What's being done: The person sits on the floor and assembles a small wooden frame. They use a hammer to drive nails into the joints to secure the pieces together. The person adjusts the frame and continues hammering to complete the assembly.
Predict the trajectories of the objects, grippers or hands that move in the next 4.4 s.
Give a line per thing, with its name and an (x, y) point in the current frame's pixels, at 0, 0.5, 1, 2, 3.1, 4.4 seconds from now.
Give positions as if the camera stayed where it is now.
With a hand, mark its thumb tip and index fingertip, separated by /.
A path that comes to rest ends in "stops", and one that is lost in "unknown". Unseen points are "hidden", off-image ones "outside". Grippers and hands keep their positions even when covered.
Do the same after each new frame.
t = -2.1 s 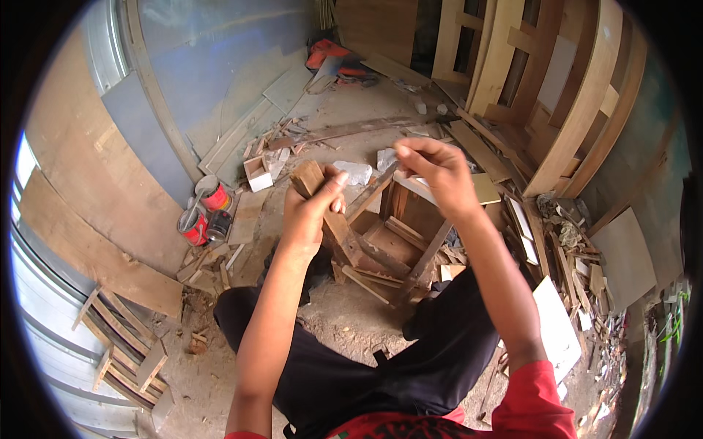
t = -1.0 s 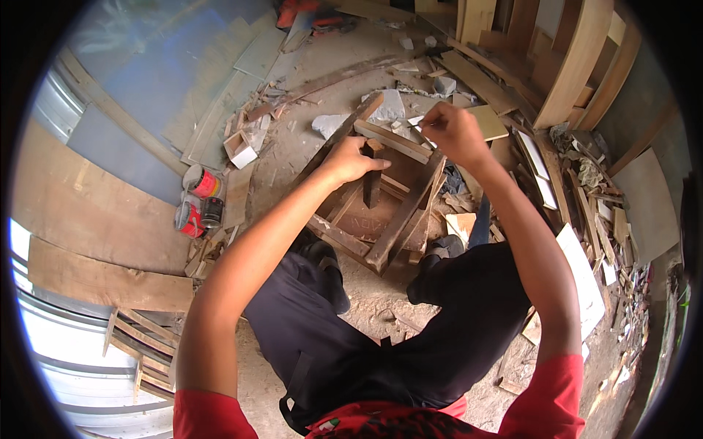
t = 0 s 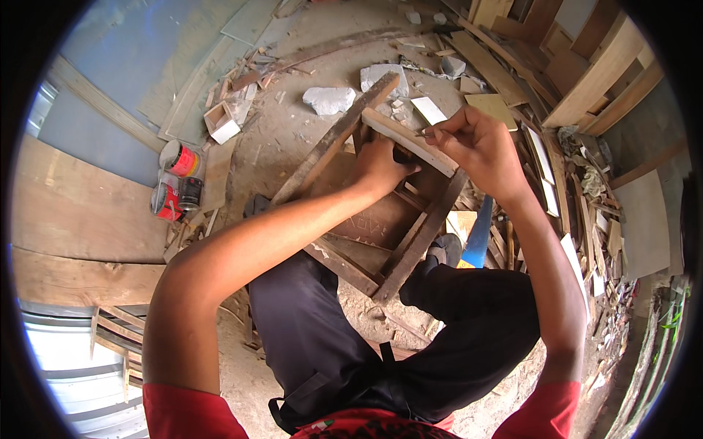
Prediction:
short dark wooden stick: (400, 160) (404, 159) (410, 159) hidden (411, 160) (394, 209)
left hand: (418, 169)/(405, 150) (418, 168)/(407, 149) (420, 170)/(409, 154) (426, 172)/(413, 153) (422, 170)/(409, 156) (398, 208)/(390, 194)
right hand: (441, 137)/(444, 136) (437, 137)/(442, 126) (433, 129)/(438, 120) (432, 129)/(435, 114) (428, 131)/(430, 115) (426, 139)/(434, 123)

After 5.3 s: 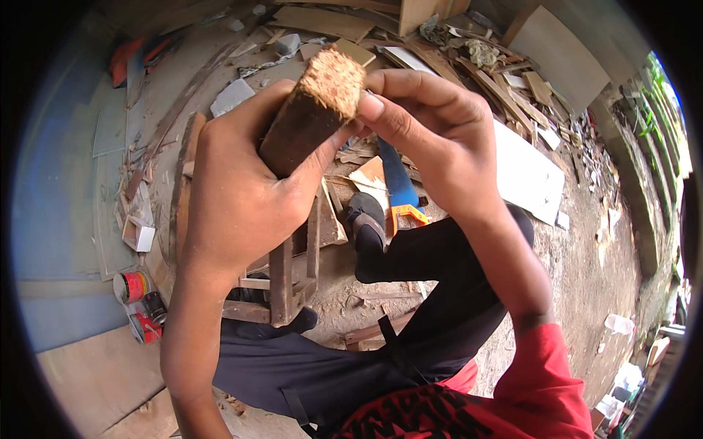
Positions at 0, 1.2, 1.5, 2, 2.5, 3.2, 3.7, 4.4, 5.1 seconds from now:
short dark wooden stick: (311, 115) (140, 180) (191, 215) (205, 208) (219, 201) (248, 201) (239, 225) (221, 221) (221, 221)
claw hammer with wooden handle: hidden (422, 159) (418, 135) (295, 92) (202, 132) (218, 116) (221, 114) (200, 107) (230, 91)
stool-like wooden frame: (264, 258) (264, 258) (264, 258) (264, 258) (264, 258) (264, 258) (264, 258) (240, 223) (243, 225)
left hand: (347, 131)/(338, 111) (170, 134)/(165, 139) (180, 170)/(179, 171) (218, 174)/(215, 175) (238, 176)/(237, 171) (258, 193)/(243, 189) (226, 181)/(227, 174) (230, 151)/(231, 139) (228, 152)/(228, 144)
right hand: (368, 107)/(353, 86) (420, 178)/(428, 179) (417, 158)/(422, 164) (317, 149)/(333, 149) (230, 165)/(244, 156) (245, 149)/(255, 153) (244, 155)/(258, 152) (225, 136)/(244, 123) (236, 119)/(256, 121)

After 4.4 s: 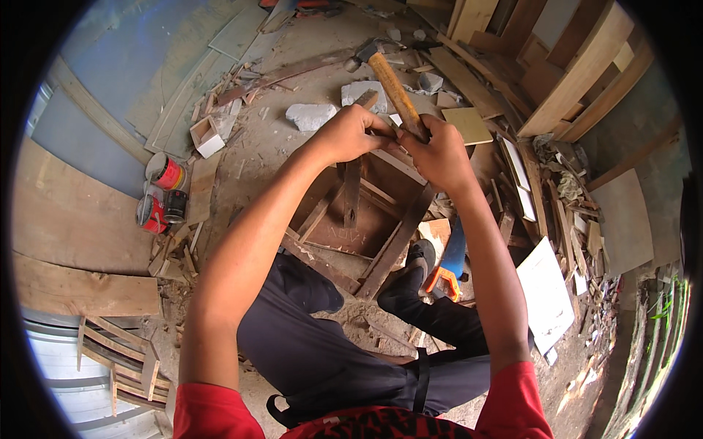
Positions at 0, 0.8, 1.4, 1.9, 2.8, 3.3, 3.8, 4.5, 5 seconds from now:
claw hammer with wooden handle: (397, 97) (426, 106) (427, 106) (445, 124) (449, 137) (451, 132) (451, 133) (450, 137) (448, 141)
stool-like wooden frame: (357, 203) (359, 209) (359, 208) (372, 207) stops
right hand: (402, 134)/(415, 136) (418, 130)/(425, 142) (419, 129)/(424, 142) (468, 166)/(478, 144) (477, 182)/(484, 158) stops

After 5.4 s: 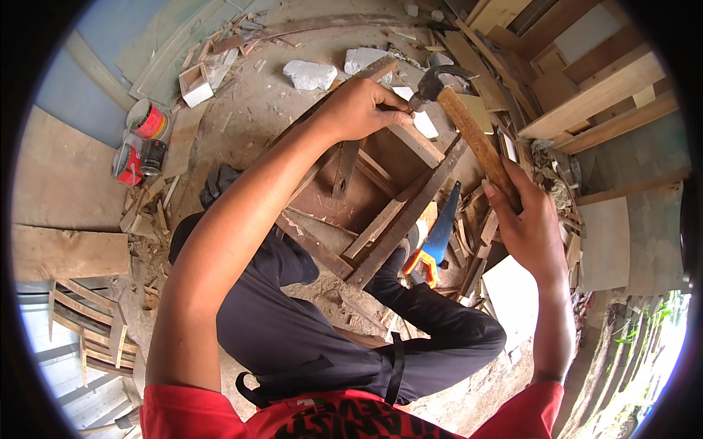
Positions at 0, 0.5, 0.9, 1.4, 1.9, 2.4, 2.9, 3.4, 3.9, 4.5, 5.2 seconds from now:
claw hammer with wooden handle: (472, 132) (474, 134) (470, 135) (474, 124) (473, 129) (482, 124) (473, 125) (483, 114) (474, 121) (468, 129) (454, 228)
left hand: (407, 123)/(404, 112) (408, 122)/(406, 110) (403, 121)/(401, 111) (410, 120)/(403, 113) (407, 122)/(403, 112) (405, 122)/(404, 111) (402, 122)/(402, 111) (403, 121)/(402, 110) (403, 121)/(403, 112) (402, 120)/(399, 109) (352, 144)/(324, 126)
right hand: (492, 187)/(502, 162) (491, 189)/(499, 165) (491, 185)/(503, 159) (491, 185)/(499, 160) (493, 179)/(502, 156) (493, 182)/(501, 157) (491, 177)/(501, 155) (491, 173)/(501, 150) (493, 172)/(502, 147) (484, 177)/(491, 158) (435, 247)/(438, 248)

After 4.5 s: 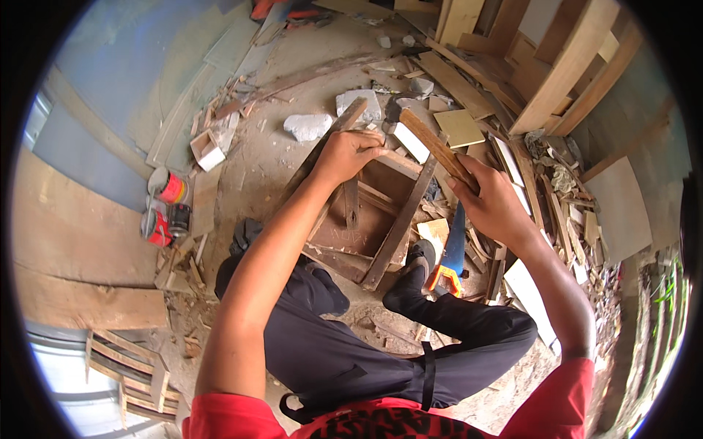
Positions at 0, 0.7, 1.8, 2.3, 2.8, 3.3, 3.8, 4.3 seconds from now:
short dark wooden stick: (350, 198) (347, 198) (356, 176) (367, 176) (375, 172) stops
claw hammer with wooden handle: (433, 145) (460, 236) (448, 239) (447, 243) (447, 241) (481, 204) (446, 162) (446, 147)
left hand: (384, 152)/(381, 143) (352, 182)/(326, 171) (372, 181)/(354, 167) (380, 179)/(364, 166) (384, 180)/(368, 168) stops
right hand: (455, 180)/(460, 162) (446, 257)/(450, 258) (440, 261)/(444, 261) (440, 265)/(443, 267) (442, 262)/(443, 265) (474, 230)/(471, 235) (459, 217)/(457, 198) (469, 192)/(467, 177)

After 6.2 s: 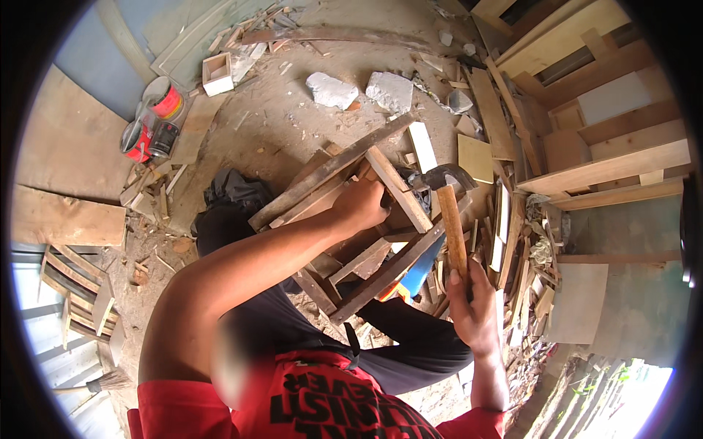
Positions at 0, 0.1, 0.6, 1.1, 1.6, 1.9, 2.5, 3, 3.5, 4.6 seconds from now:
claw hammer with wooden handle: (453, 225) (463, 225) (467, 219) (492, 206) (490, 211) (507, 197) (462, 204) (523, 197) (453, 208) (442, 243)
left hand: (389, 209)/(378, 200) (390, 209)/(379, 200) (390, 207)/(380, 198) (389, 206)/(380, 194) (390, 205)/(381, 196) (390, 203)/(382, 193) (387, 201)/(380, 193) (391, 201)/(381, 192) (390, 198)/(380, 191) (389, 199)/(382, 186)
right hand: (456, 276)/(459, 267) (461, 275)/(461, 266) (469, 270)/(472, 262) (478, 265)/(481, 254) (469, 261)/(469, 250) (481, 253)/(480, 243) (464, 252)/(463, 249) (487, 244)/(477, 245) (461, 251)/(465, 257) (415, 271)/(399, 267)

